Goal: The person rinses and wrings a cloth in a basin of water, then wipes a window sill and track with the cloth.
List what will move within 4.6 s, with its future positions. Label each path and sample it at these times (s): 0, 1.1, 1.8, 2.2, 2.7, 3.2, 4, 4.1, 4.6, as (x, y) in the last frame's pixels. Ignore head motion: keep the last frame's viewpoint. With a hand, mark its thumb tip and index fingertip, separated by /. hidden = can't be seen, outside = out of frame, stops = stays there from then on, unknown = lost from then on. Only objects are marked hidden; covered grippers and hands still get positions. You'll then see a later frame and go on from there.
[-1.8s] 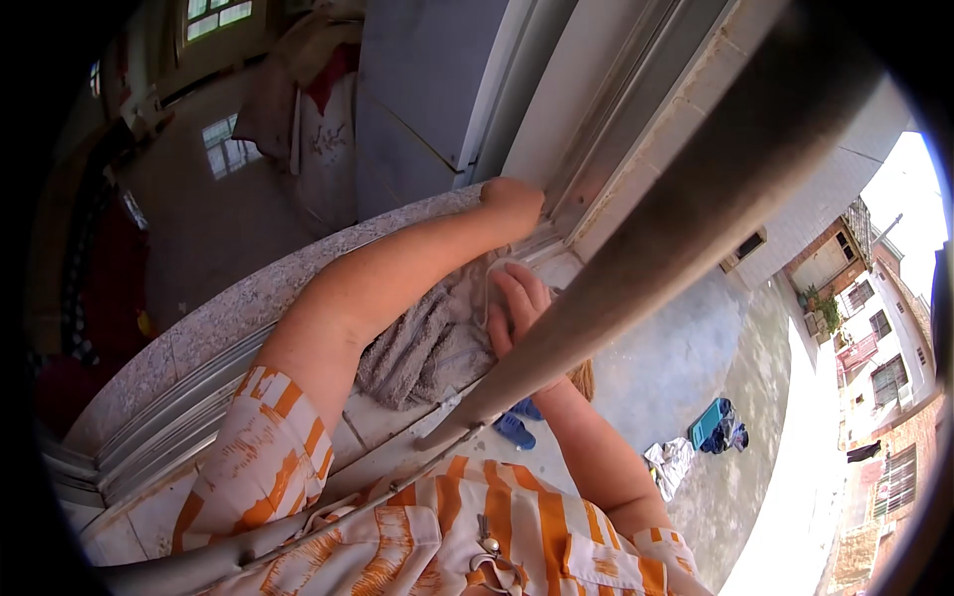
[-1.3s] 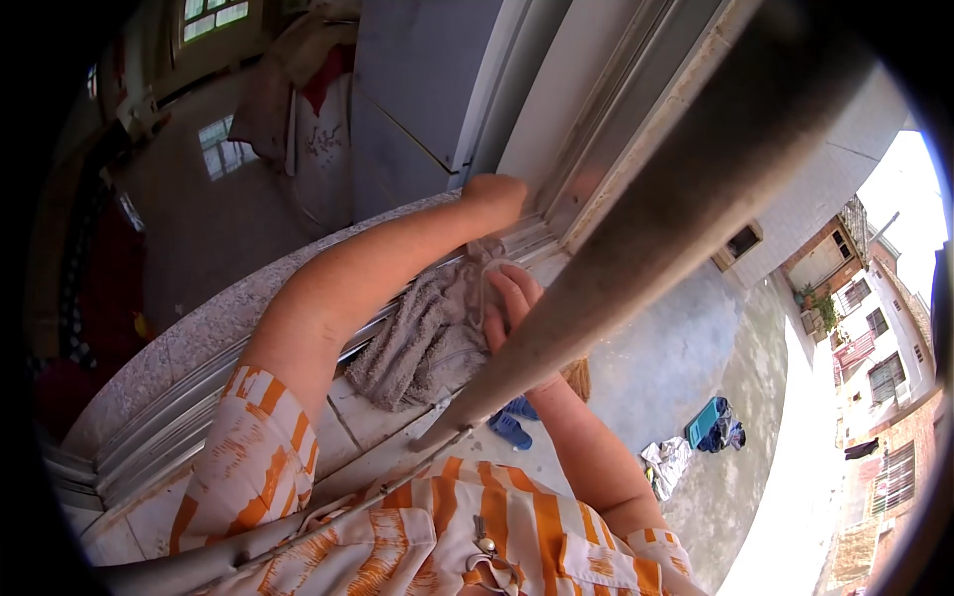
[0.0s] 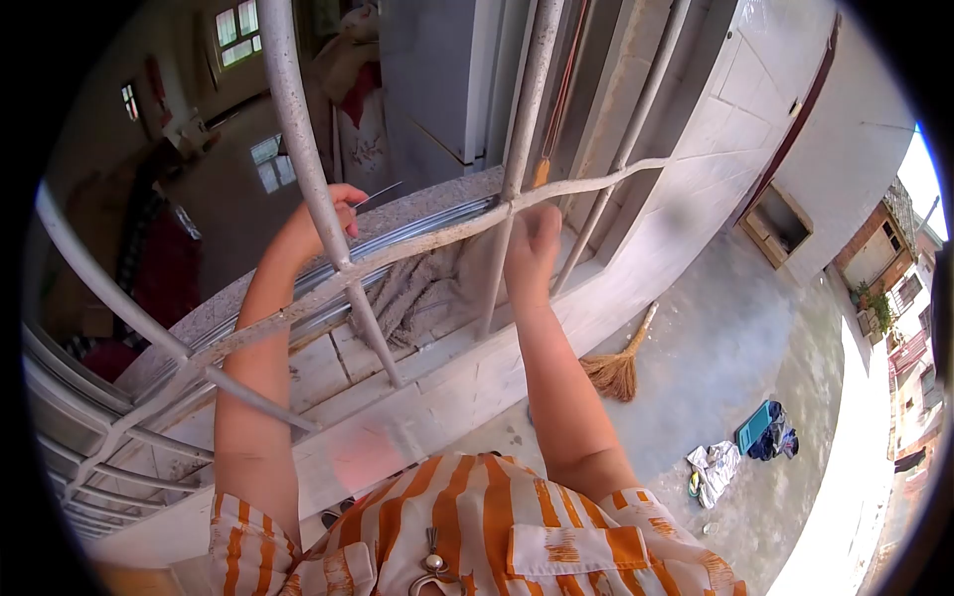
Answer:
grey cloth: (425, 291) (472, 272) (456, 278) (447, 276) (451, 276) (472, 267) stops
long thin stick: (376, 194) hidden hidden hidden hidden hidden (592, 281) (638, 299) (712, 357)
left hand: (346, 220)/(359, 208) (310, 306)/(316, 287) (314, 314)/(320, 294) (315, 305)/(322, 287) (324, 296)/(334, 281) (396, 260)/(409, 258) (343, 262)/(353, 251) (304, 276)/(312, 261) (304, 461)/(313, 457)
right hand: (514, 213)/(522, 204) (507, 184)/(519, 163) (469, 204)/(470, 192) (478, 211)/(483, 196) (472, 227)/(476, 209) (450, 264)/(435, 244) (674, 281)/(654, 280) (736, 313)/(721, 311) (729, 338)/(718, 340)

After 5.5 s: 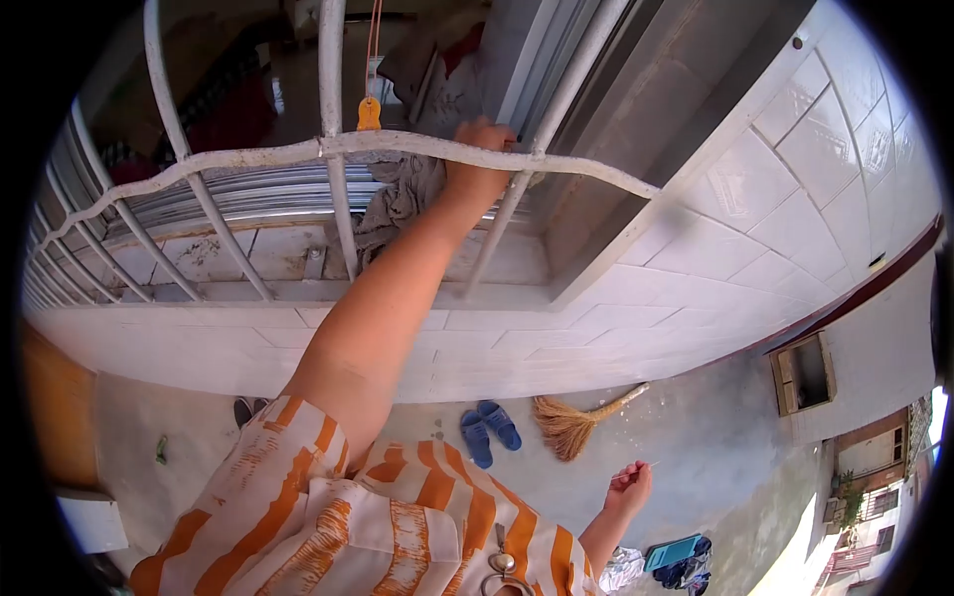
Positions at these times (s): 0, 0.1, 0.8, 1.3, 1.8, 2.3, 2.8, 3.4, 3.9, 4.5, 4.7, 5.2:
grey cloth: (400, 201) (405, 197) (396, 171) (481, 195) (466, 207) (466, 208) (429, 201) (404, 198) (406, 203) stops
long thin stick: (638, 466) (635, 473) (578, 440) (577, 487) (591, 466) (608, 436) (631, 394) (533, 399) (498, 356) (500, 349) (501, 346) (499, 337)
left hand: (513, 147)/(514, 141) (522, 151)/(520, 146) (514, 176)/(510, 166) (514, 173)/(512, 162) (511, 169)/(510, 156) (499, 158)/(500, 145) (496, 171)/(492, 165) (490, 183)/(505, 175) (496, 185)/(507, 176) (501, 189)/(516, 181) (502, 188)/(518, 181) (503, 197)/(518, 187)
right hand: (648, 468)/(640, 468) (646, 472)/(637, 471) (608, 423)/(601, 423) (614, 476)/(610, 476) (601, 466)/(597, 466) (596, 459)/(591, 460) (624, 406)/(631, 380) (531, 267)/(528, 237) (517, 220)/(513, 203) (528, 216)/(528, 198) (525, 215)/(522, 198) (518, 205)/(515, 201)

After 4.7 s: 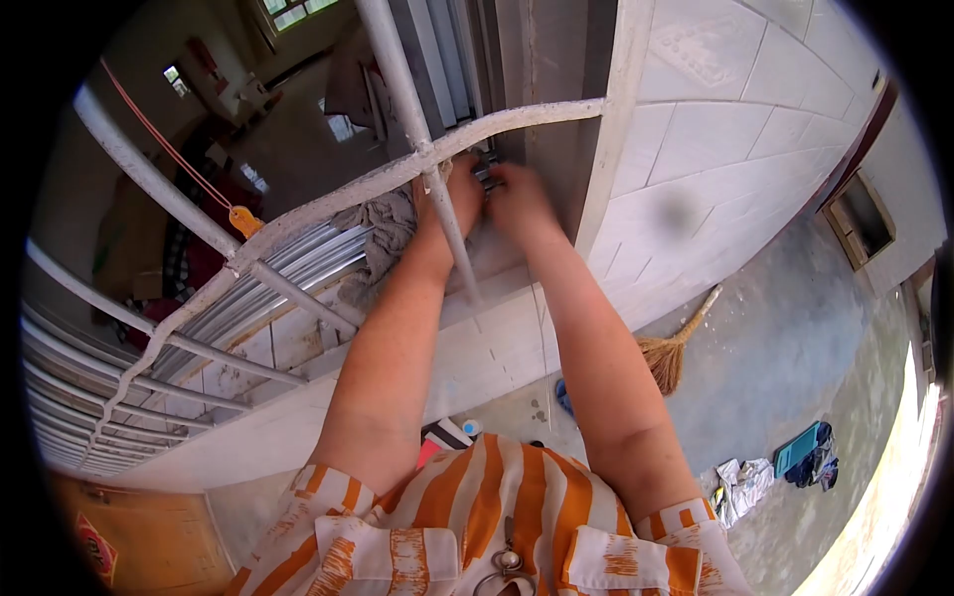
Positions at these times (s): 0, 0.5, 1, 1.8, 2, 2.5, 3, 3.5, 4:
grey cloth: (385, 234) (383, 237) (408, 241) (406, 251) (409, 246) (392, 246) stops
long thin stick: (538, 328) (532, 321) (610, 327) (619, 314) (615, 313) (528, 348) (580, 322) (607, 290) (550, 317)
left hand: (465, 174)/(478, 158) (468, 183)/(478, 165) (442, 318)/(455, 305) (450, 326)/(454, 313) (449, 325)/(454, 314) (444, 322)/(454, 310) (451, 324)/(452, 312) (456, 322)/(452, 315) (446, 316)/(449, 302)
right hand: (500, 188)/(491, 173) (488, 183)/(485, 179) (465, 182)/(461, 171) (455, 192)/(451, 174) (445, 206)/(445, 199) (475, 197)/(467, 188) (499, 175)/(493, 169) (460, 187)/(450, 186) (489, 217)/(475, 198)

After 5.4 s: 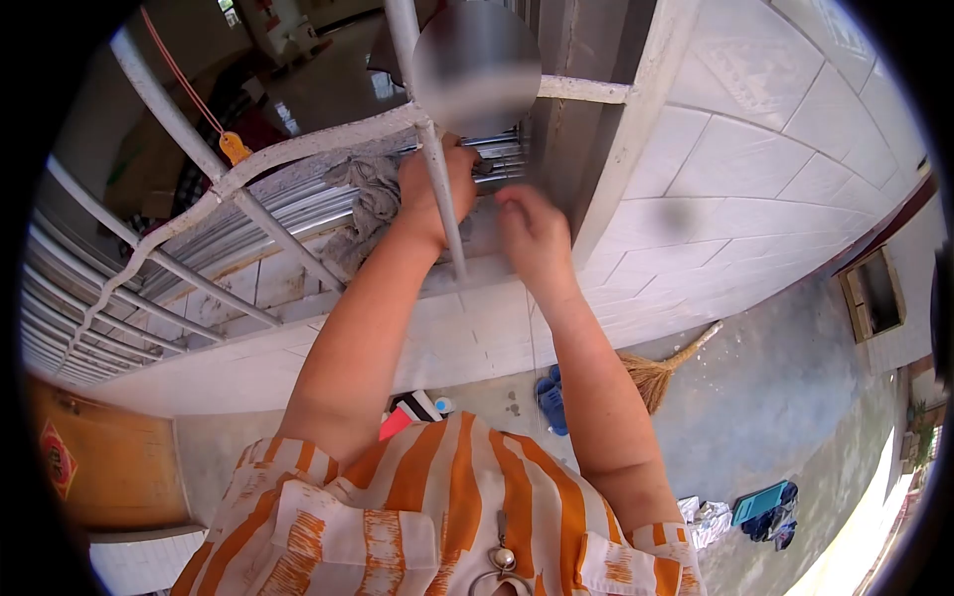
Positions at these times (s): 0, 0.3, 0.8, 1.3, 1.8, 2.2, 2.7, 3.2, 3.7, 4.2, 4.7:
grey cloth: (370, 209) (339, 224) (371, 209) (367, 207) (361, 214) (370, 208) (374, 208) (366, 212) (378, 207) stops
long thin stick: (531, 328) (518, 324) (523, 320) (531, 323) (528, 318) (532, 319) (544, 332) (559, 333) (563, 341) (526, 344) (564, 337)
left hand: (451, 171)/(466, 160) (415, 168)/(421, 153) (496, 151)/(513, 146) (459, 175)/(479, 159) (454, 178)/(475, 163) (463, 175)/(483, 161) (465, 181)/(482, 162) (429, 230)/(445, 200) (419, 241)/(430, 228) (409, 243)/(416, 241) (409, 239)/(413, 240)
right hand: (511, 204)/(504, 192) (514, 202)/(508, 184) (512, 206)/(505, 191) (513, 206)/(504, 195) (511, 203)/(508, 180) (505, 187)/(496, 175) (502, 179)/(499, 172) (515, 171)/(515, 163) (491, 159)/(496, 151) (455, 185)/(444, 172) (500, 175)/(492, 168)

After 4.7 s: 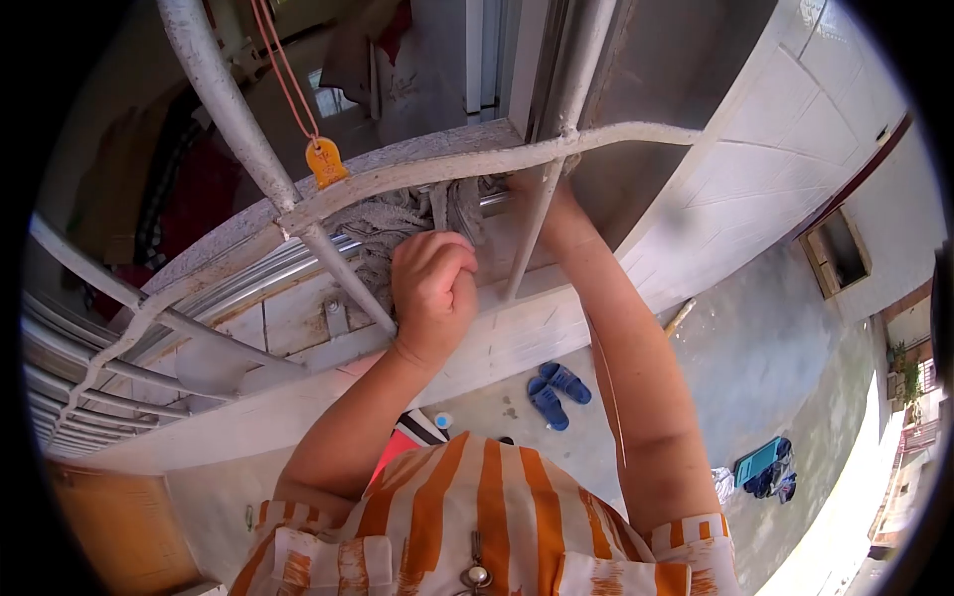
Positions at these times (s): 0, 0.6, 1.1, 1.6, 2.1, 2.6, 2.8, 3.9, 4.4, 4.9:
grey cloth: (410, 223) (410, 223) (380, 253) (377, 261) (375, 256) stops
long thin stick: (599, 343) (612, 348) (567, 340) (602, 323) (637, 304) (671, 286) (693, 264) (657, 327) (664, 244) (677, 215)
left hand: (460, 267)/(469, 268) (460, 263)/(475, 248) (479, 231)/(471, 197) (481, 239)/(474, 218) (477, 241)/(475, 217) (482, 247)/(479, 228) (484, 247)/(481, 233) (477, 233)/(466, 198) (477, 238)/(466, 210) (481, 244)/(468, 214)
right hand: (523, 192)/(512, 185) (503, 191)/(487, 176) (483, 207)/(472, 199) (511, 242)/(500, 220) (546, 185)/(536, 186) (560, 191)/(548, 185) (556, 189)/(538, 188) (551, 197)/(538, 187) (510, 154)/(499, 161) (506, 151)/(495, 159)

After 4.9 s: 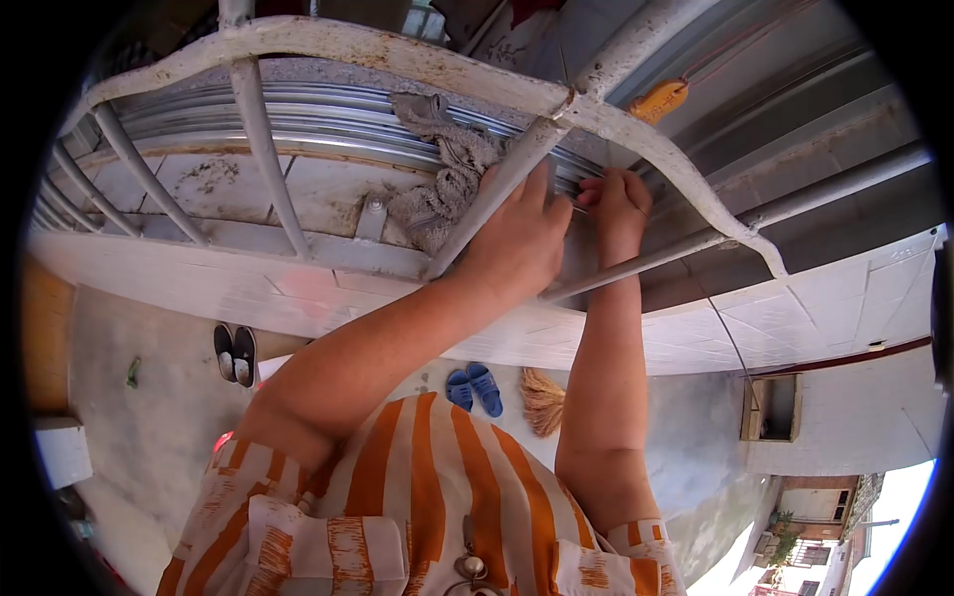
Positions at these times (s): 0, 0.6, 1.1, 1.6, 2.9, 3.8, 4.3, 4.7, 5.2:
long thin stick: (715, 310) (766, 299) (755, 310) (768, 291) (740, 315) (769, 296) (750, 312) (733, 325) (761, 308)
right hand: (613, 171)/(599, 171) (575, 160)/(563, 168) (587, 162)/(576, 160) (593, 162)/(579, 168) (581, 163)/(565, 167) (600, 165)/(586, 175) (580, 164)/(569, 168) (614, 175)/(601, 172) (576, 160)/(566, 170)

